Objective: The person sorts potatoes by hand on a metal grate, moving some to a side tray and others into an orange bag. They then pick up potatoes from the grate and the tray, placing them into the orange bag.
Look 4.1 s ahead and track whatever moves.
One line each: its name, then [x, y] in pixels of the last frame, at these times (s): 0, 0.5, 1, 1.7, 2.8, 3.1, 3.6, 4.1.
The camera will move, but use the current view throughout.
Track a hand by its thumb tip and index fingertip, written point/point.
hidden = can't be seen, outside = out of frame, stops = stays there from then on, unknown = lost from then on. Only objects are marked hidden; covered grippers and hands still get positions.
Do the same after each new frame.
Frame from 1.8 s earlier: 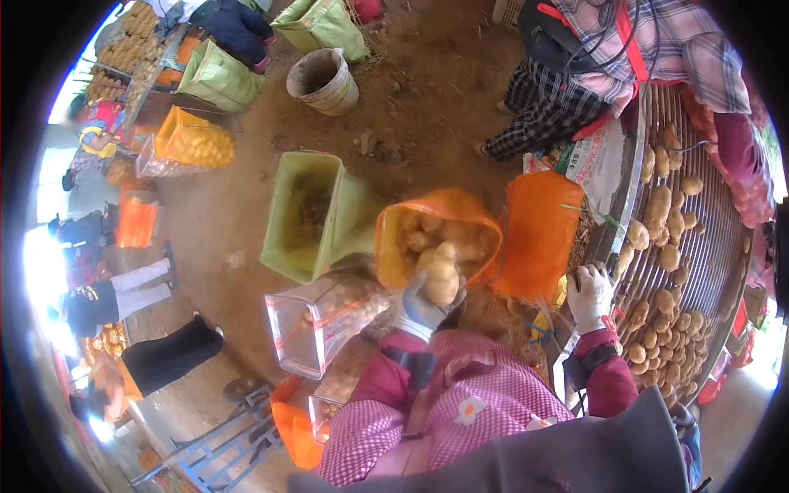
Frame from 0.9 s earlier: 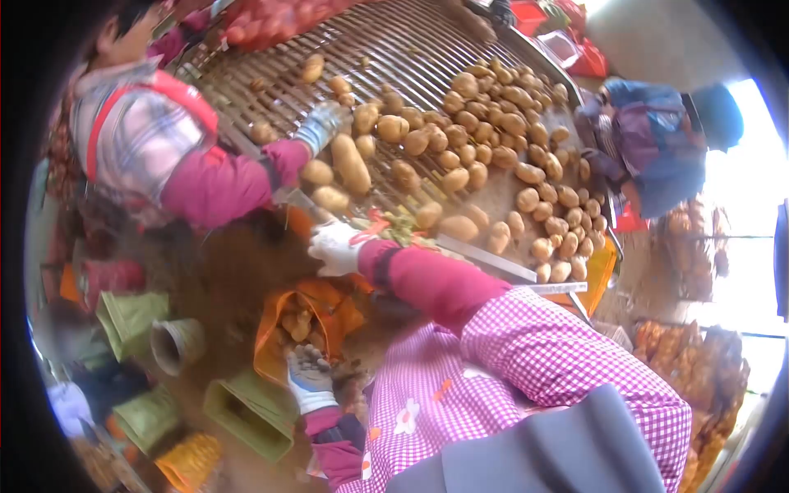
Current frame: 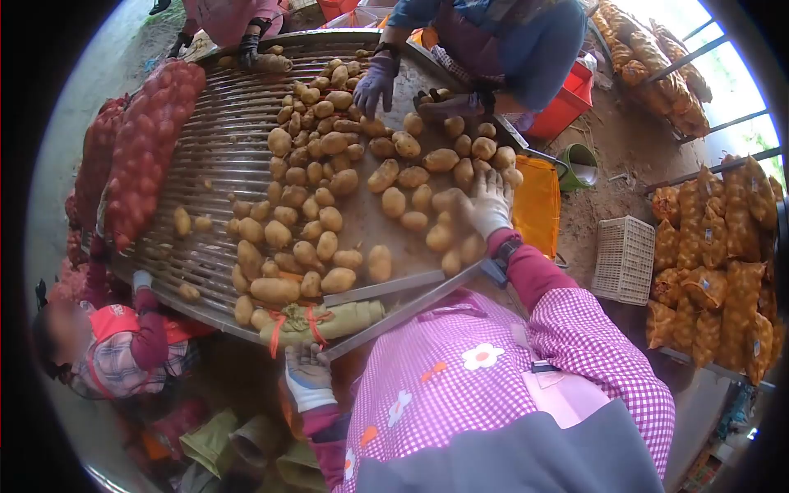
long large potato: [274, 291] [274, 291] [274, 291] [274, 291] [269, 283] [271, 276] [278, 325] [286, 329]
left hand: [285, 348]/[295, 341] [304, 332]/[314, 325] [300, 316]/[311, 308] [313, 279]/[324, 273] [286, 271]/[257, 288] [279, 282]/[267, 278] [258, 339]/[278, 309] [276, 340]/[287, 315]
right hand: [455, 200]/[475, 170] [477, 152]/[498, 133] [426, 169]/[428, 138] [445, 228]/[429, 202] [445, 207]/[433, 187] [436, 195]/[431, 179] [270, 262]/[248, 254] [287, 273]/[270, 265]

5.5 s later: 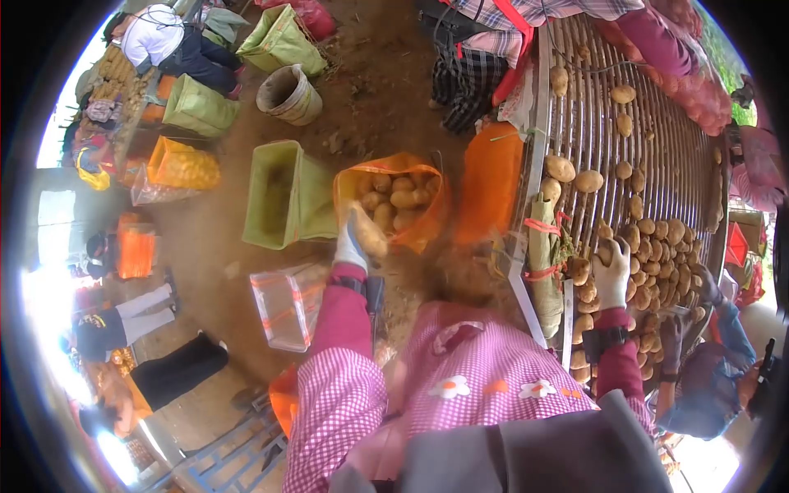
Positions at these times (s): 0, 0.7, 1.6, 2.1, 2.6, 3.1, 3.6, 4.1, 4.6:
long large potato: [367, 230] [368, 188] stops
small knobby potato: [605, 250] [503, 225] [453, 237] [438, 242] [432, 230] hidden hidden hidden hidden
left hand: [347, 209]/[364, 212] [424, 210]/[433, 214] [430, 216]/[446, 220] [416, 225]/[438, 222] [412, 217]/[441, 215] [392, 184]/[385, 174] [388, 168]/[376, 157] [370, 191]/[360, 167] [376, 178]/[373, 153]
right hand: [599, 256]/[606, 238] [504, 255]/[509, 227] [455, 260]/[461, 213] [441, 262]/[450, 223] [438, 256]/[440, 215] [509, 174]/[517, 154] [511, 170]/[516, 159] stops

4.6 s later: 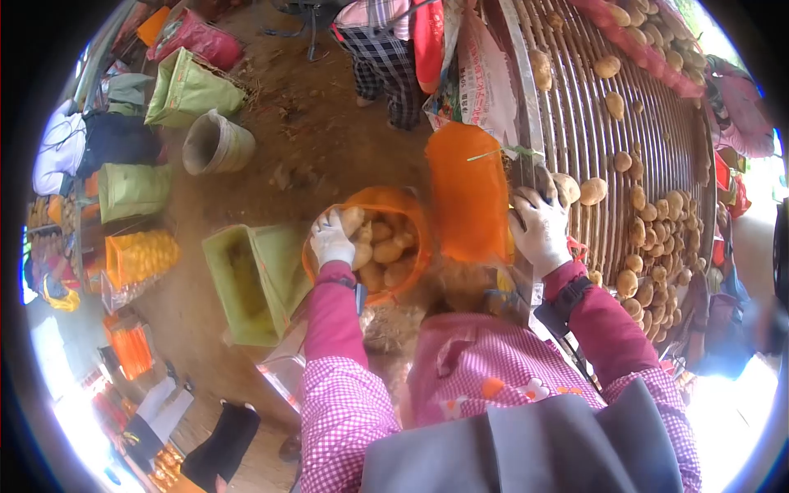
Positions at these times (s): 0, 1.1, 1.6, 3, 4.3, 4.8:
orange mesh bag of potatoes: [372, 245] [365, 249] [364, 250] [375, 253] [501, 307] [501, 307]
left hand: [346, 237]/[332, 209] [293, 262]/[301, 265] [305, 257]/[306, 263] [394, 296]/[395, 297] [571, 294]/[572, 274] [565, 287]/[564, 268]
right hand: [513, 214]/[514, 203] [517, 212]/[516, 200] [516, 212]/[516, 202] [522, 217]/[525, 212] [622, 365]/[644, 349] [616, 380]/[638, 367]

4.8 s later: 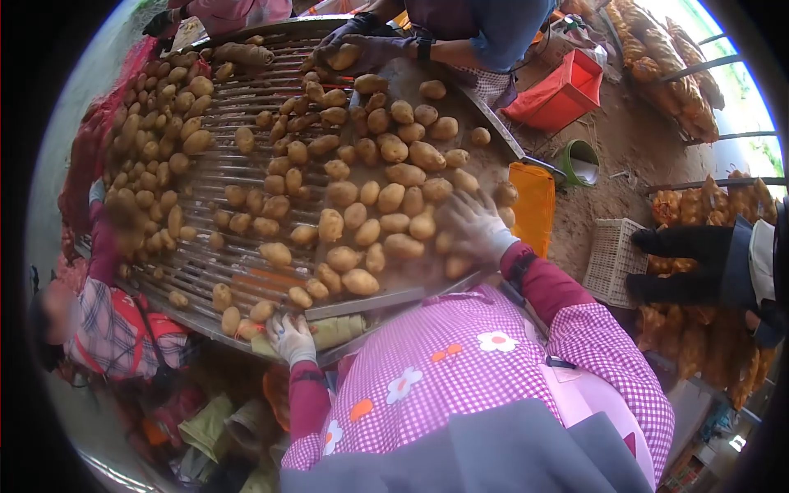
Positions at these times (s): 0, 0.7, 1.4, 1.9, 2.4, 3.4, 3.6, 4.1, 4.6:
round smooth potato: hidden hidden hidden hidden hidden [274, 283] [277, 275] [325, 273] [346, 291]
large lumpy potato: hidden hidden hidden hidden hidden [370, 189] [372, 191] [359, 203] [350, 227]
left hand: [301, 318]/[287, 316] [302, 319]/[287, 315] [301, 316]/[287, 313] [302, 316]/[287, 314] [301, 316]/[287, 314] [283, 297]/[271, 274] [284, 280]/[270, 268] [293, 268]/[320, 257] [318, 274]/[335, 262]
right hand: [458, 241]/[449, 201] [404, 199]/[398, 167] [449, 224]/[444, 195] [334, 265]/[331, 243] [397, 204]/[403, 194] [389, 205]/[371, 175] [386, 211]/[376, 176] [372, 179]/[355, 195] [360, 207]/[345, 214]

